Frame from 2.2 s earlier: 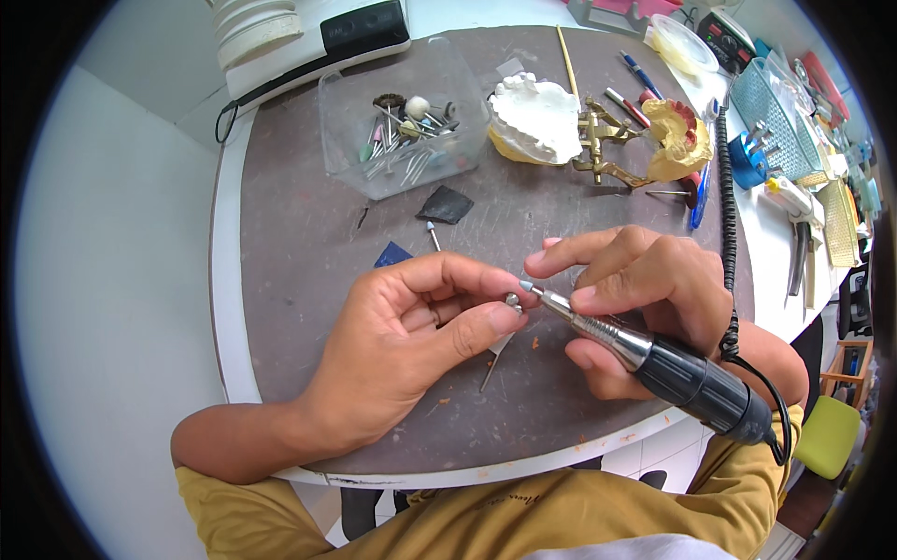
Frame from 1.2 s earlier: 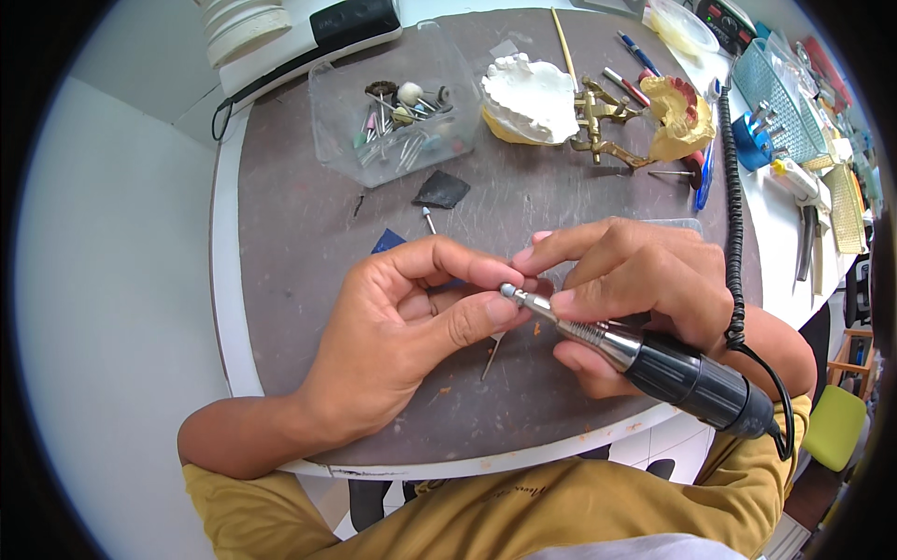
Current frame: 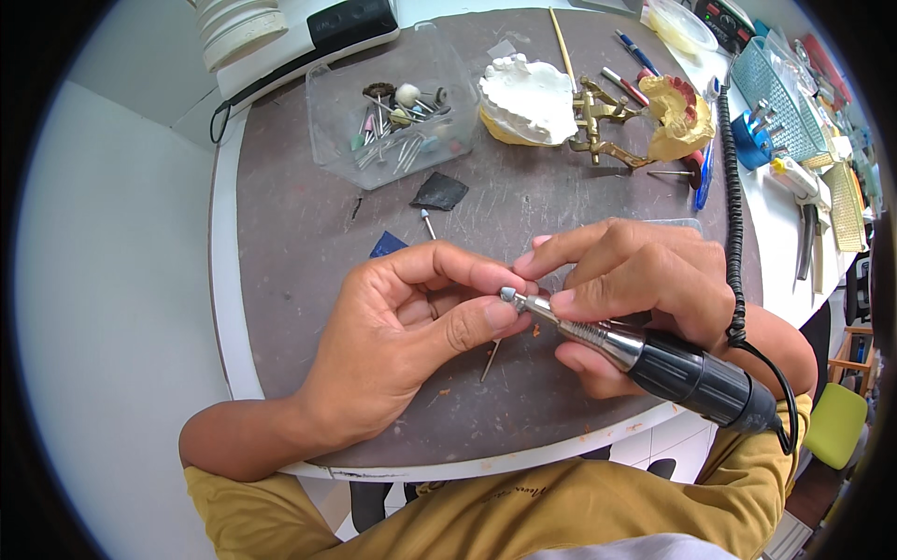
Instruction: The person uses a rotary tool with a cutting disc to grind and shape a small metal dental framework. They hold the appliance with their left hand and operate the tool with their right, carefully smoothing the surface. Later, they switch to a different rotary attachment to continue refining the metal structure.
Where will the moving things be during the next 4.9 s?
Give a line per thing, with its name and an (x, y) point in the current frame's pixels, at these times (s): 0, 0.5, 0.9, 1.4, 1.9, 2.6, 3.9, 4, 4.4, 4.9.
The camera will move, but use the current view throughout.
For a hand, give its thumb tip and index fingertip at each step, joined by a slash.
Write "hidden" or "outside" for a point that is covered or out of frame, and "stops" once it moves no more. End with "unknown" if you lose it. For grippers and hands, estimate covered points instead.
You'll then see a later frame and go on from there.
black and silver rotary handpiece: (650, 358) (651, 358) (647, 361) (649, 352) (657, 353) (654, 359) (661, 344) (661, 344) (658, 349) (651, 356)
small metal dental framework: (517, 301) (518, 301) (515, 299) (515, 304) (510, 298) (513, 302) (506, 284) (513, 290) stops
left hand: (502, 309)/(504, 288) (500, 309)/(506, 288) (502, 305)/(507, 284) (498, 292)/(511, 276) (493, 288)/(510, 269) (500, 301)/(514, 276) (488, 279)/(508, 238) (490, 282)/(506, 241) (486, 282)/(506, 250) (488, 280)/(504, 252)
right hand: (554, 343)/(568, 301) (555, 344)/(571, 304) (554, 345)/(569, 304) (555, 338)/(571, 296) (566, 332)/(580, 293) (559, 340)/(571, 304) (573, 319)/(579, 277) (570, 316)/(580, 280) (564, 323)/(578, 288) (560, 329)/(575, 296)

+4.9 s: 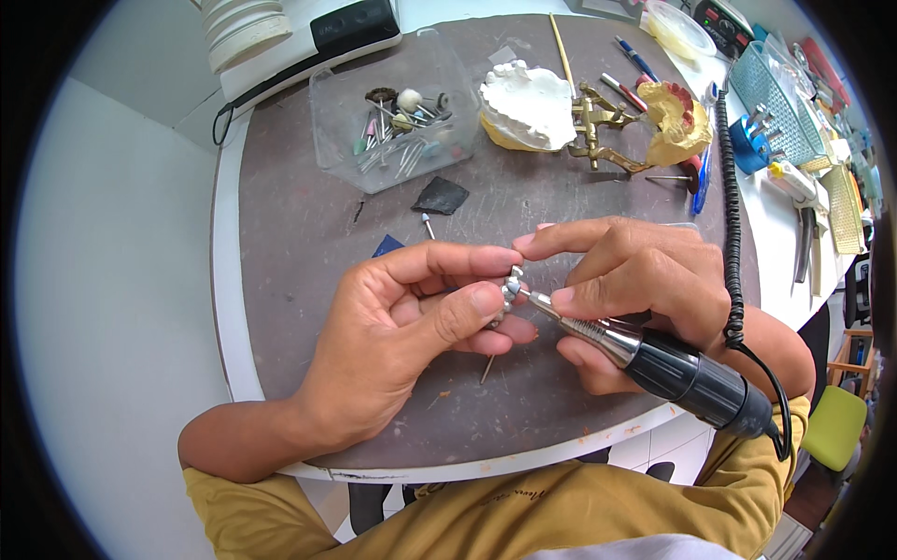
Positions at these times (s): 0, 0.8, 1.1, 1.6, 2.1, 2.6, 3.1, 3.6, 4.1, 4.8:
left hand: (488, 283)/(504, 255) (488, 278)/(504, 255) (484, 279)/(500, 256) (486, 281)/(502, 254) (484, 281)/(500, 253) (486, 280)/(502, 249) (495, 288)/(503, 255) (498, 297)/(505, 259) stops

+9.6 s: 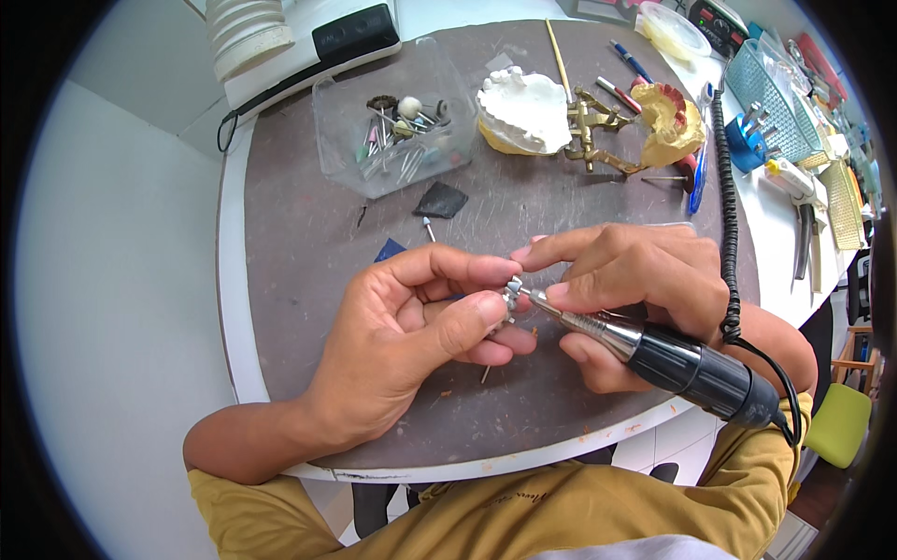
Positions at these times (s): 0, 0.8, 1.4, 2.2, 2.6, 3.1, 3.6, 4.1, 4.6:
black and silver rotary handpiece: (649, 350) (645, 355) (646, 347) (645, 346) (653, 354) (648, 355) (651, 353) (654, 347) (644, 302)
small metal dental framework: (509, 301) (506, 300) (501, 299) (500, 296) (511, 291) (512, 295) (509, 300) (492, 281) (507, 278)
left hand: (493, 294)/(501, 270) (489, 288)/(501, 265) (486, 284)/(498, 261) (484, 285)/(501, 258) (490, 297)/(503, 259) (496, 304)/(504, 265) (494, 293)/(511, 257) (483, 279)/(498, 235) (487, 292)/(485, 260)
right hand: (565, 327)/(568, 298) (560, 331)/(565, 298) (564, 326)/(563, 292) (567, 317)/(565, 281) (570, 328)/(566, 299) (567, 338)/(566, 301) (564, 326)/(568, 297) (568, 320)/(571, 279) (544, 287)/(546, 225)

